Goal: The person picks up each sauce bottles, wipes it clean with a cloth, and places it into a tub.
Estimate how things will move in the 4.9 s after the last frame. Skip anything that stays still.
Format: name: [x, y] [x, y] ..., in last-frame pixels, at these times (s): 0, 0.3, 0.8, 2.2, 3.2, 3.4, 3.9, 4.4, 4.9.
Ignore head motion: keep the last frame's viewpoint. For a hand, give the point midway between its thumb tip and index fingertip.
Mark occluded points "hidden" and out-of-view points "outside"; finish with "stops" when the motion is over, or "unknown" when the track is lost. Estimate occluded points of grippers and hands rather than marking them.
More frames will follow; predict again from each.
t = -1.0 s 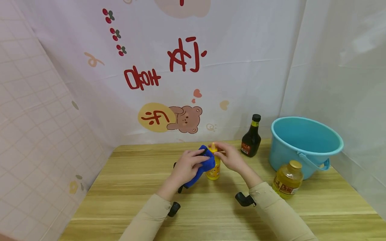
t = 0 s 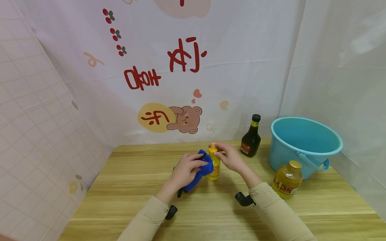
blue cloth: [201, 170] [200, 173] [200, 182] [202, 166] [199, 172] [199, 173] [198, 178] [199, 182] [200, 182]
left hand: [205, 166] [204, 170] [205, 179] [206, 162] [202, 169] [202, 170] [203, 175] [204, 178] [204, 179]

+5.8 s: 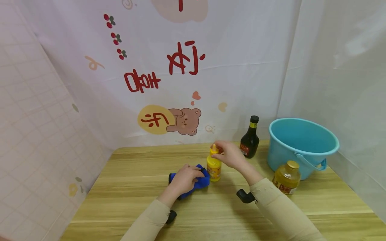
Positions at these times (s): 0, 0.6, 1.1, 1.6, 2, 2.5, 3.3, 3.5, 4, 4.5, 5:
yellow squeeze bottle: [214, 165] [220, 164] [245, 146] [285, 118] [303, 121] [302, 135] hidden hidden hidden [304, 143] [305, 143]
right hand: [212, 153] [222, 152] [251, 134] [299, 101] [313, 105] [311, 124] unknown

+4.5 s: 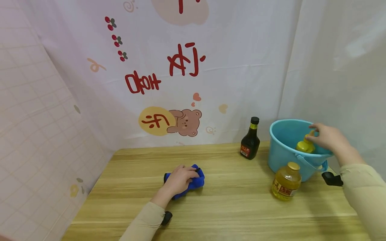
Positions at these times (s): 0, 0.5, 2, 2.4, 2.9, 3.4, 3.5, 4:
blue cloth: [194, 182] [197, 177] [208, 183] [209, 185] [210, 186] [206, 183] [205, 183] [200, 179]
clear bottle of yellow oil: [286, 182] [286, 182] [286, 182] [286, 181] [286, 181] [264, 174] [258, 174] [230, 172]
left hand: [196, 179] [201, 174] [211, 180] [213, 182] [213, 184] [209, 179] [208, 178] [202, 174]
right hand: [311, 132] [307, 133] [293, 169] [288, 170] [288, 170] [267, 162] [261, 161] [231, 160]

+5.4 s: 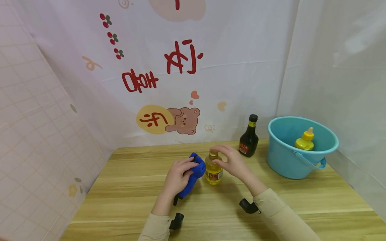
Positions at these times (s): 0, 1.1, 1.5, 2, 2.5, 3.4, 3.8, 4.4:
blue cloth: [193, 175] [198, 165] [200, 165] [200, 169] [199, 171] [198, 174] [198, 176] [198, 182]
left hand: [196, 168] [201, 161] [204, 162] [203, 167] [202, 169] [201, 172] [201, 174] [201, 179]

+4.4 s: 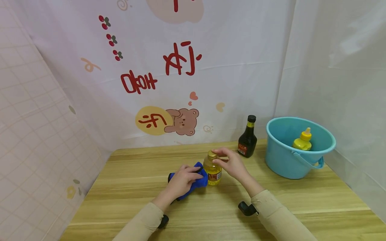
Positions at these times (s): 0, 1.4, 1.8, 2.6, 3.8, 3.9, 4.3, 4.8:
blue cloth: [197, 182] [194, 163] [199, 165] [199, 170] [197, 176] [197, 177] [197, 182] [197, 185]
left hand: [200, 180] [197, 160] [202, 161] [202, 168] [199, 174] [199, 175] [200, 180] [201, 183]

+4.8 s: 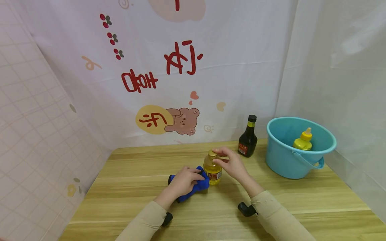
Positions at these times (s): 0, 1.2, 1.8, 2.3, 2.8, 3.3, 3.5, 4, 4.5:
blue cloth: [197, 185] [190, 179] [192, 167] [197, 164] [200, 166] [199, 170] [200, 170] [197, 172] [197, 176]
left hand: [202, 182] [195, 174] [195, 163] [201, 160] [204, 163] [203, 167] [202, 168] [201, 171] [201, 174]

